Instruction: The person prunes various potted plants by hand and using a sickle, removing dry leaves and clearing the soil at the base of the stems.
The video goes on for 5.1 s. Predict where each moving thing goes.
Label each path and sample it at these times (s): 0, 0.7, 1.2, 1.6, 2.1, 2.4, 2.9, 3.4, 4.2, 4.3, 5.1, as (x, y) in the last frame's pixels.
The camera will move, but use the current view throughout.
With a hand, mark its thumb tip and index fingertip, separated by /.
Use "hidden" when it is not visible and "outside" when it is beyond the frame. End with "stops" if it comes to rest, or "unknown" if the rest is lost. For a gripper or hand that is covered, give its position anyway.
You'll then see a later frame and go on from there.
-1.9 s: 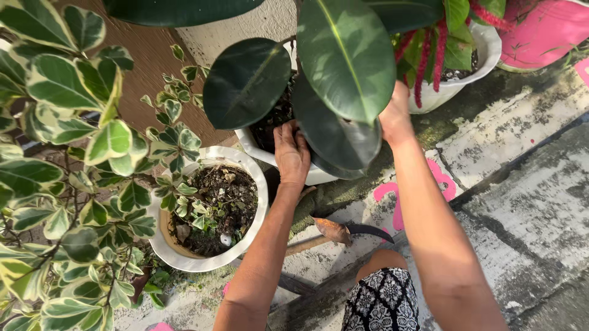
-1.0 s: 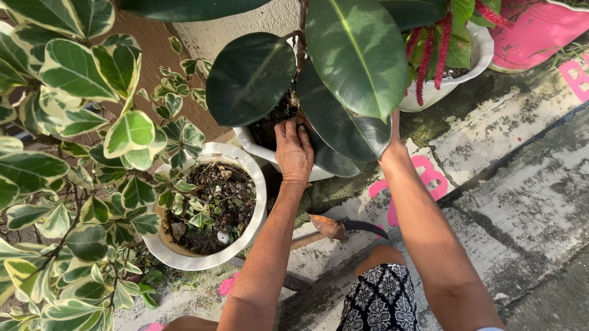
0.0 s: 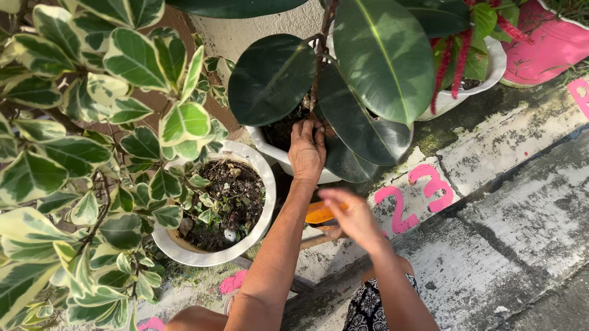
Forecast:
sickle with wooden handle: (339, 235) (339, 235) (339, 235) (339, 235) (339, 235) (339, 235) (339, 235) (339, 235) (337, 221) (338, 226) (346, 208)
small dry brown leaf: (327, 131) (287, 149) (261, 161) (252, 168) (252, 168) (252, 156) (253, 153) (162, 212) (184, 218) (184, 218) hidden
left hand: (320, 131)/(317, 125) (316, 126)/(315, 123) (269, 158)/(272, 149) (297, 136)/(291, 116) (208, 159)/(208, 146) (250, 159)/(245, 143) (244, 155)/(240, 141) (173, 225)/(163, 208) (313, 235)/(311, 220) (314, 234)/(314, 220) (331, 236)/(320, 228)
right hand: (329, 212)/(320, 199) (338, 154)/(340, 135) (321, 176)/(318, 154) (345, 142)/(340, 122) (323, 150)/(317, 137) (317, 160)/(310, 146) (314, 176)/(305, 156) (314, 174)/(305, 155) (359, 229)/(349, 220) (364, 242)/(354, 231) (346, 296)/(342, 280)

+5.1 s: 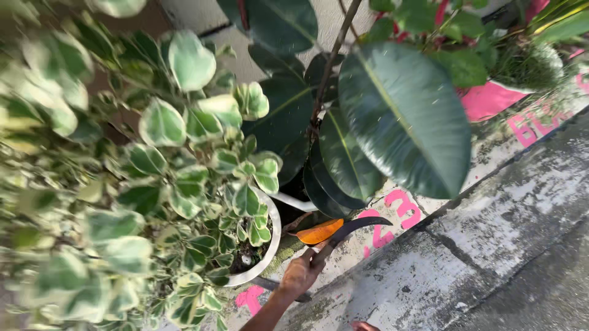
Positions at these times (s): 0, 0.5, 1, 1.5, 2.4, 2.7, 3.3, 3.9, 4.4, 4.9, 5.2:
sickle with wooden handle: (331, 244) (293, 286) outside (83, 135) hidden hidden hidden hidden hidden hidden hidden
left hand: (322, 267)/(314, 260) (294, 328)/(281, 302) (141, 311)/(118, 234) (176, 253)/(154, 190) outside outside outside unknown
right hand: (345, 315)/(341, 302) outside (365, 316)/(359, 298) unknown

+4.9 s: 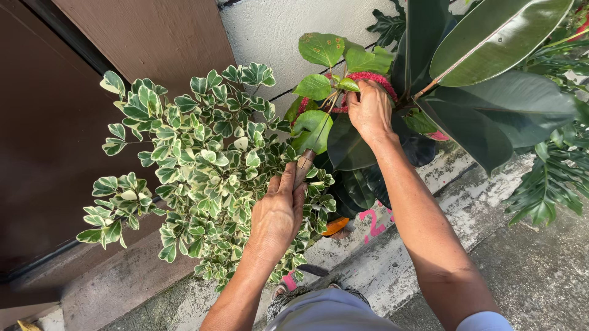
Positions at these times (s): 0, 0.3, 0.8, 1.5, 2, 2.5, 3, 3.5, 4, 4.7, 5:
sickle with wooden handle: (310, 152) (305, 166) (297, 171) (292, 200) (305, 238) (271, 265) (255, 200) (295, 152) (289, 132) (301, 144) (302, 137)
short red flower spike: (340, 109) (357, 97) (371, 166) (322, 260) (255, 277) (192, 292) (152, 316) hidden hidden hidden hidden
left hand: (300, 189)/(293, 160) (294, 203)/(283, 177) (292, 206)/(278, 183) (289, 234)/(273, 211) (295, 272)/(282, 245) (261, 298)/(253, 268) (255, 242)/(243, 213) (294, 187)/(281, 163) (290, 168)/(273, 147) (299, 179)/(284, 157) (299, 169)/(285, 148)
right hand: (353, 92)/(358, 85) (370, 76)/(369, 75) (399, 139)/(389, 136) (332, 235)/(325, 234) (295, 277)/(293, 266) (244, 288)/(237, 273) (291, 279)/(284, 269) (320, 118)/(317, 99) (326, 128)/(327, 115) (338, 67)/(327, 62) (343, 78)/(338, 70)

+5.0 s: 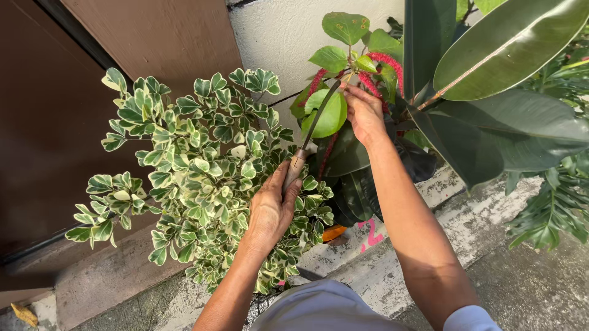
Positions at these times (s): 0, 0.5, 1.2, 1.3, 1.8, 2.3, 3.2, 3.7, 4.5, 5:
sickle with wooden handle: (302, 150) (314, 151) (326, 145) (327, 145) (308, 146) (301, 149) (298, 156) (298, 160) (270, 173) (268, 227)
long dark red flower spike: (327, 156) (365, 170) (393, 91) (392, 92) (392, 92) hidden hidden hidden (380, 152) (346, 220)
left hand: (297, 181)/(285, 160) (304, 182)/(296, 156) (315, 173)/(311, 144) (320, 170)/(320, 133) (326, 145)/(339, 108) (316, 150)/(346, 110) (307, 160)/(340, 116) (306, 165)/(338, 123) (293, 161)/(295, 126) (287, 218)/(285, 190)
right hand: (346, 93)/(342, 86) (359, 106)/(355, 100) (368, 104)/(368, 103) (367, 104)/(367, 103) (372, 103)/(372, 99) (375, 102)/(375, 94) (370, 99)/(378, 95) (364, 102)/(369, 103) (399, 89)/(390, 86) (359, 176)/(351, 173)

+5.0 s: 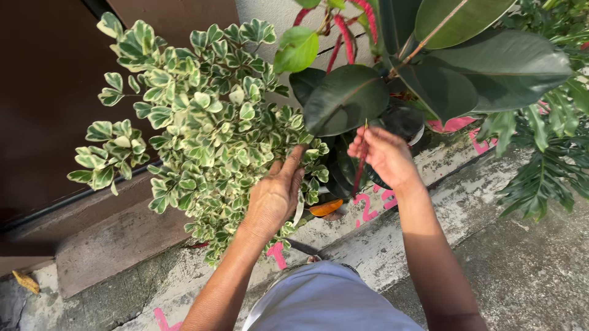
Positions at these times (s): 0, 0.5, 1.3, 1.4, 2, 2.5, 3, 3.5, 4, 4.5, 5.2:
sickle with wooden handle: (281, 179) (225, 214) (197, 237) (212, 219) (302, 94) (302, 72) (284, 72) (329, 129) (343, 138) (255, 126) (260, 181)
left hand: (300, 171)/(297, 143) (238, 217)/(235, 192) (207, 243)/(204, 216) (225, 220)/(221, 192) (323, 73)/(323, 44) (328, 51)/(330, 24) (305, 59)/(305, 31) (343, 126)/(350, 91) (358, 148)/(369, 111) (264, 125)/(256, 94) (273, 169)/(270, 144)
right hand: (369, 133)/(360, 130) (280, 224)/(279, 221) (243, 254)/(234, 248) (274, 234)/(262, 233) (338, 80)/(341, 67) (365, 43)/(351, 42) (374, 42)/(359, 40) (376, 45)/(358, 40) (376, 46)/(351, 33) (316, 130)/(311, 102) (290, 177)/(295, 140)

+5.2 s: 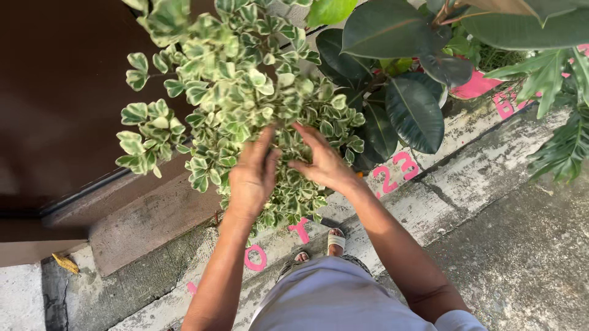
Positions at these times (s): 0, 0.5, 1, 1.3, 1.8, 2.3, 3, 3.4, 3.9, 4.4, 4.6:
sickle with wooden handle: (264, 165) (252, 149) (263, 184) (244, 190) (251, 183) (222, 208) (221, 170) (267, 185) (232, 182) (227, 192) (219, 206)
left hand: (276, 152)/(272, 127) (259, 148)/(249, 130) (276, 180)/(272, 158) (253, 190)/(249, 171) (257, 184)/(251, 166) (233, 210)/(228, 190) (230, 165)/(220, 147) (278, 179)/(277, 161) (242, 177)/(230, 160) (235, 187)/(223, 171) (232, 205)/(227, 188)
right hand: (294, 160)/(297, 123) (307, 180)/(302, 165) (311, 179)/(306, 166) (318, 174)/(315, 171) (307, 153)/(296, 139) (298, 149)/(292, 140) (303, 106)/(295, 64) (300, 106)/(301, 66) (303, 107)/(301, 67) (305, 143)/(308, 97) (318, 134)/(322, 99)

